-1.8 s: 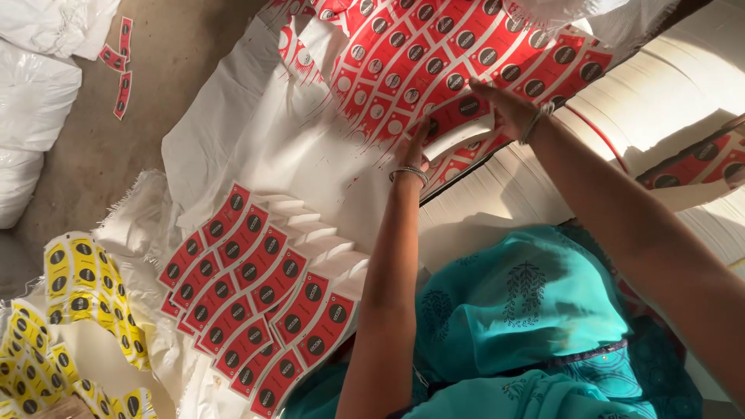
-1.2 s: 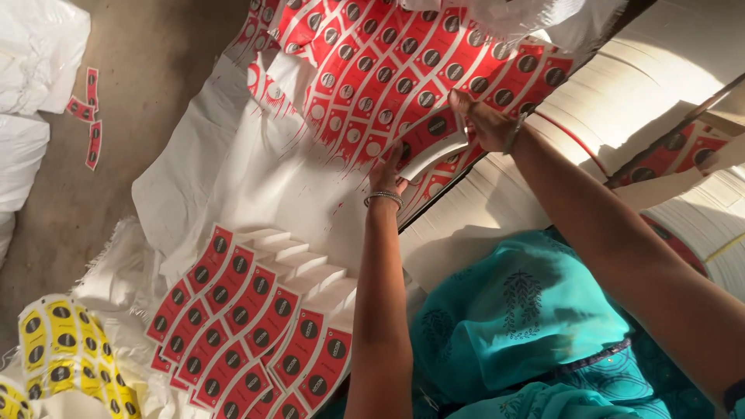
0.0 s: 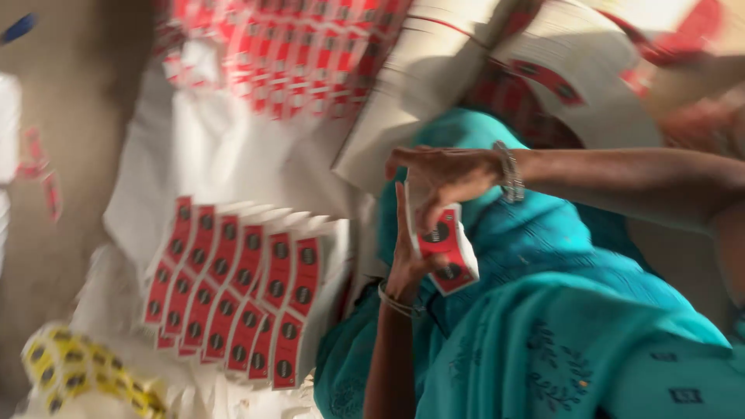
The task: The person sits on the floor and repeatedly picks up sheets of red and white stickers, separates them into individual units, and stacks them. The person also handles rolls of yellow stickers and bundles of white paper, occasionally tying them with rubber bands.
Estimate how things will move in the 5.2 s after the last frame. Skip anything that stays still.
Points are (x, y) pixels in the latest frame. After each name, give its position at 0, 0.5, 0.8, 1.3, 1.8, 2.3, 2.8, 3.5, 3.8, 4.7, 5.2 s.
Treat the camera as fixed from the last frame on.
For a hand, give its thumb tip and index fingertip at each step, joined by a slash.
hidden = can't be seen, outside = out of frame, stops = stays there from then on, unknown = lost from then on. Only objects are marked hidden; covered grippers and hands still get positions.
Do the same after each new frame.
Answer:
stack of red curved paper labels: (442, 242) (428, 238) (305, 265) (269, 254) (275, 258) (273, 259) (270, 259) (271, 263) (310, 238) (405, 225) (380, 221)
left hand: (444, 256)/(411, 195) (440, 252)/(411, 196) (337, 284)/(266, 249) (316, 278)/(224, 261) (313, 280)/(218, 273) (310, 287)/(217, 271) (207, 310)/(200, 290) (305, 290)/(221, 267) (324, 310)/(214, 296) (375, 233)/(391, 208) (357, 235)/(376, 207)
right hand: (427, 227)/(394, 179) (443, 249)/(361, 185) (343, 285)/(249, 262) (320, 255)/(236, 242) (327, 253)/(251, 245) (327, 257)/(250, 245) (327, 257)/(248, 246) (323, 262)/(244, 250) (355, 276)/(309, 196) (671, 102)/(660, 93) (653, 122)/(658, 113)

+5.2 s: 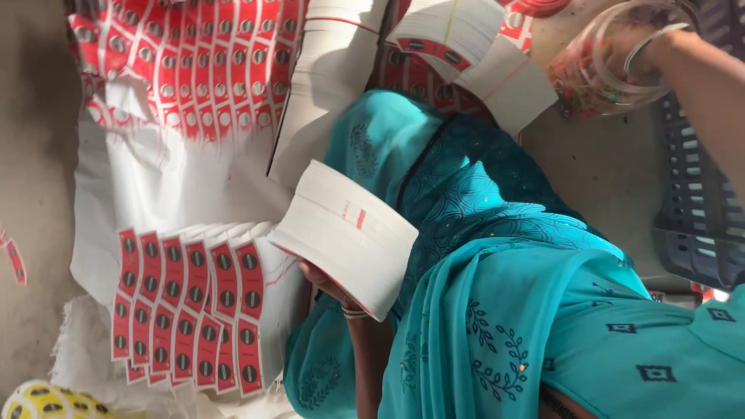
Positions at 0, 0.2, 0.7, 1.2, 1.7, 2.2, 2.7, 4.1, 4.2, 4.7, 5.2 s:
stack of red curved paper labels: (346, 237) (355, 243) (376, 228) (367, 235) (375, 267) (355, 269) (372, 270) (405, 269) (382, 257) (376, 228) (544, 114)
red rubber band: hidden hidden (395, 157) (395, 141) (386, 219) (372, 215) (392, 207) hidden hidden hidden hidden
left hand: (323, 259)/(339, 223) (319, 263)/(335, 225) (332, 255)/(346, 215) (327, 262)/(343, 223) (332, 281)/(347, 233) (335, 238)/(354, 213) (315, 308)/(348, 236) (398, 236)/(411, 227) (374, 236)/(389, 225) (366, 203)/(364, 186) (523, 170)/(526, 157)
right hand: (613, 74)/(618, 63) (597, 71)/(599, 59) (417, 146)/(410, 139) (406, 141)/(401, 130) (395, 187)/(396, 190) (506, 171)/(501, 160) (404, 185)/(407, 197) (385, 256)/(345, 272) (399, 253)/(381, 264) (383, 230)/(370, 171) (530, 123)/(557, 57)

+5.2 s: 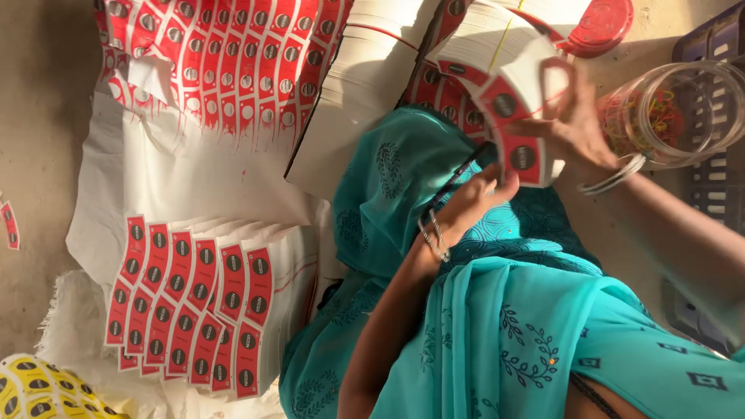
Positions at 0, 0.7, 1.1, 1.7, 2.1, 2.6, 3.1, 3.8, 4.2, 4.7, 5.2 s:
stack of red curved paper labels: (524, 126) (542, 106) (547, 112) (552, 144) stops
long row of paper labels on a board: (359, 81) (359, 81) (359, 81) (359, 81) (359, 81) (363, 53) (344, 42) (317, 24) (313, 36) (302, 17) (393, 42)
label bundle with yellow band: (489, 47) (489, 47) (489, 47) (469, 58) (493, 76) stops
left hand: (501, 179)/(506, 167) (401, 218)/(402, 204) (397, 209)/(393, 193) (370, 236)/(366, 223) (379, 227)/(364, 216) (311, 209)/(305, 217) (283, 180)/(274, 207) (266, 131)/(279, 146) (236, 80)/(238, 79) (326, 132)/(318, 118) (402, 287)/(383, 276)
right hand: (511, 134)/(539, 71) (519, 108)/(547, 64) (513, 110)/(550, 49) (437, 83)/(442, 19) (445, 85)/(460, 10) outside outside outside (467, 24)/(495, 30) outside (394, 195)/(384, 171)

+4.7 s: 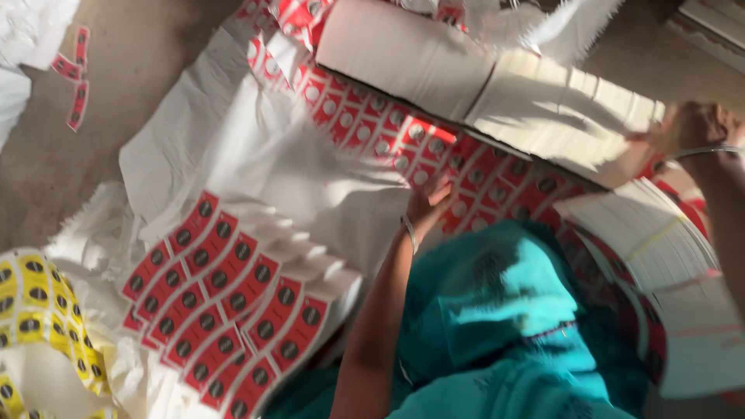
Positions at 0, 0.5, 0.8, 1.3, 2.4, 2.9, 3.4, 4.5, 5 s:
long row of paper labels on a board: (487, 91) (594, 167) (594, 167) (594, 167) (594, 167) (594, 167) (594, 167) hidden hidden
batch of red die-cut label sheets: (223, 305) (223, 305) (223, 305) (223, 305) (223, 305) (223, 305) (223, 305) (261, 259) (273, 279)
left hand: (450, 192)/(444, 174) (438, 367)/(422, 345) outside/(421, 405) (385, 270)/(386, 261) (400, 294)/(409, 297) (482, 325)/(473, 308) (237, 400)/(239, 382) (176, 309)/(136, 303) (232, 339)/(203, 322)
right hand: (625, 143)/(669, 131) (479, 279)/(478, 252) (446, 255)/(443, 255) (500, 235)/(498, 218) (571, 251)/(568, 245) (594, 276)/(595, 265) (385, 231)/(385, 210) (273, 164)/(271, 132) (368, 242)/(374, 217)

